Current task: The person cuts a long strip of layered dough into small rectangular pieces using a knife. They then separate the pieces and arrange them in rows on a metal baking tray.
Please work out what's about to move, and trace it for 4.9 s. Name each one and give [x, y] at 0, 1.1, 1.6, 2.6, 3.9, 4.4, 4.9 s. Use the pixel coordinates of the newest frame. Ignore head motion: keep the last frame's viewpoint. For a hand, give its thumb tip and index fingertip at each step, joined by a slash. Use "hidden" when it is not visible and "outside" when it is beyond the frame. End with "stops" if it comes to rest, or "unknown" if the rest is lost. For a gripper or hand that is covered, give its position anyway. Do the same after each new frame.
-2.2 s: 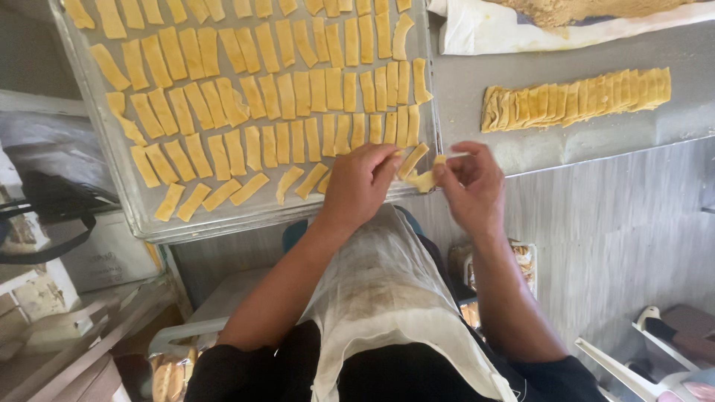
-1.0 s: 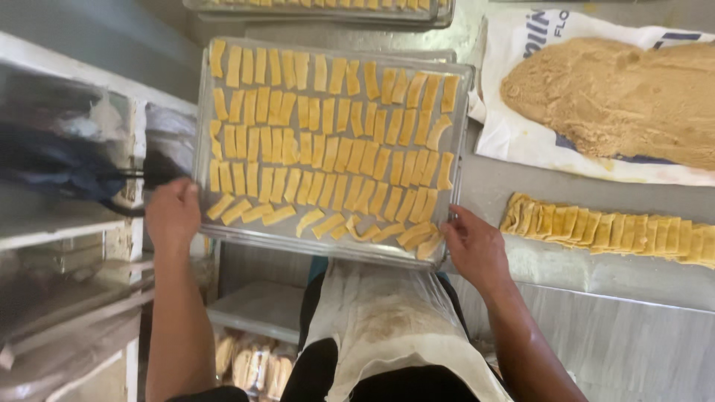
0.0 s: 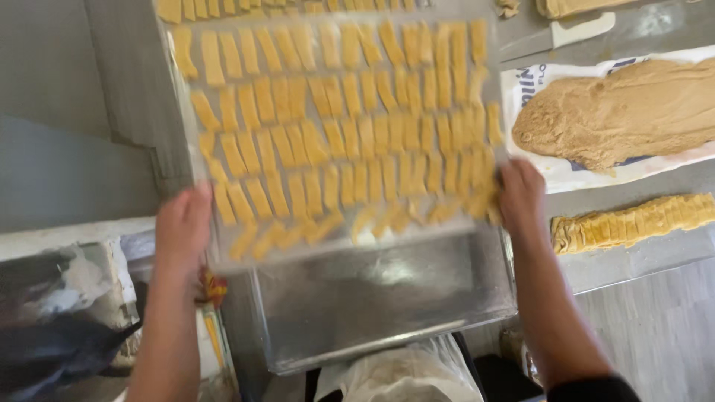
metal baking tray filled with dough strips: [344, 136] [376, 84] stops
small bunch of dough strips: [695, 193] [695, 193] [695, 211] outside [416, 234] [205, 296] [204, 286]
yellow dough strip: hidden hidden hidden hidden hidden [230, 246] [199, 247]
left hand: [207, 189]/[205, 212] [266, 48]/[257, 43] [635, 211]/[650, 198] [666, 220]/[666, 217] [413, 227]/[406, 205] [238, 277]/[234, 253] [244, 273]/[240, 246]
right hand: [506, 165]/[502, 170] [607, 162]/[607, 146] [662, 219]/[658, 191] [661, 234]/[656, 216] [423, 224]/[431, 217] [245, 225]/[240, 211] [253, 237]/[247, 215]

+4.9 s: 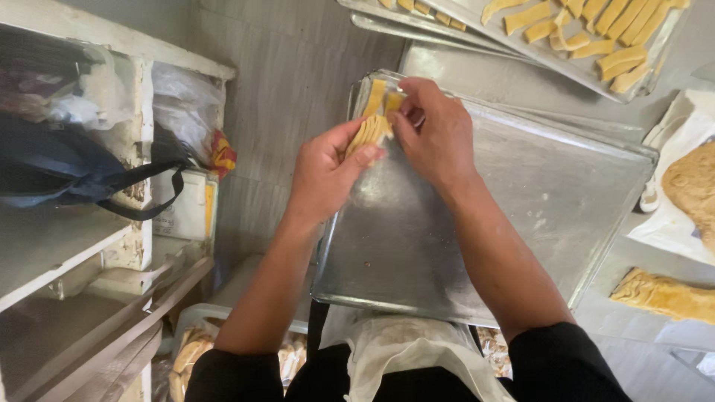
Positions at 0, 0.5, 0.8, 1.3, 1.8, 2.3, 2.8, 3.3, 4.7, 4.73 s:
small bunch of dough strips: [369, 134] [365, 131] [379, 111] [355, 96] [389, 101] [370, 106] [391, 130] [404, 124] [448, 102] [448, 102]
yellow dough strip: [393, 105] [395, 86] stops
yellow dough strip: hidden [396, 128] [394, 126] [393, 141] [397, 141] [402, 113] [412, 90] stops
left hand: [370, 149]/[370, 120] [368, 142]/[370, 120] [382, 115]/[387, 100] [363, 102]/[362, 83] [390, 106]/[394, 89] [364, 113]/[371, 95] [402, 140]/[399, 123] [397, 131]/[405, 116] [420, 396]/[433, 392] [441, 396]/[451, 392]
right hand: [393, 116]/[402, 88] [405, 126]/[411, 108] [401, 130]/[404, 109] [400, 124]/[406, 108] [391, 148]/[400, 137] [404, 114]/[409, 105] [413, 126]/[414, 109] [423, 122]/[430, 99] [498, 157]/[510, 133] [507, 166]/[519, 143]

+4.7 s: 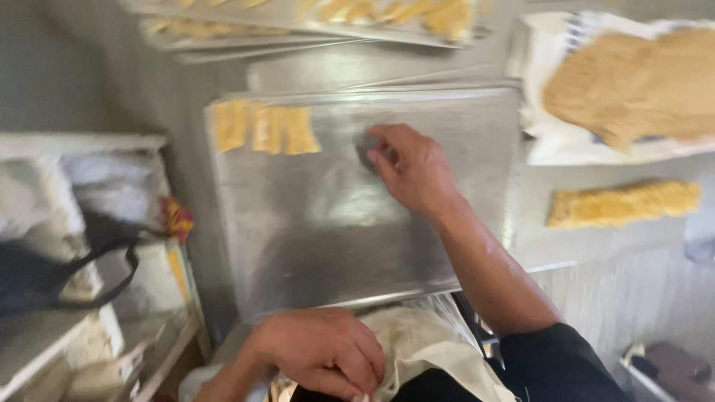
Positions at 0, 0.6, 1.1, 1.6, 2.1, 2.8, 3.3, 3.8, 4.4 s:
small bunch of dough strips: hidden outside [680, 175] [698, 181] outside [597, 167] [318, 178] [295, 168] [322, 164]
yellow dough strip: hidden hidden hidden hidden hidden hidden [353, 157] [303, 135] [303, 135]
yellow dough strip: hidden hidden hidden hidden hidden hidden hidden [312, 152] [321, 136]
left hand: [358, 400]/[371, 391] outside [708, 279]/[701, 273] [672, 196]/[675, 189] [668, 192]/[667, 187] [575, 171]/[571, 154] [325, 181]/[321, 151] [305, 176]/[302, 147] [328, 172]/[326, 146]
right hand: [374, 156]/[374, 132] [678, 182]/[689, 165] [680, 183]/[684, 153] [677, 190]/[681, 171] outside [600, 175]/[614, 161] [359, 157]/[358, 135] [318, 160]/[318, 131] [340, 151]/[341, 126]

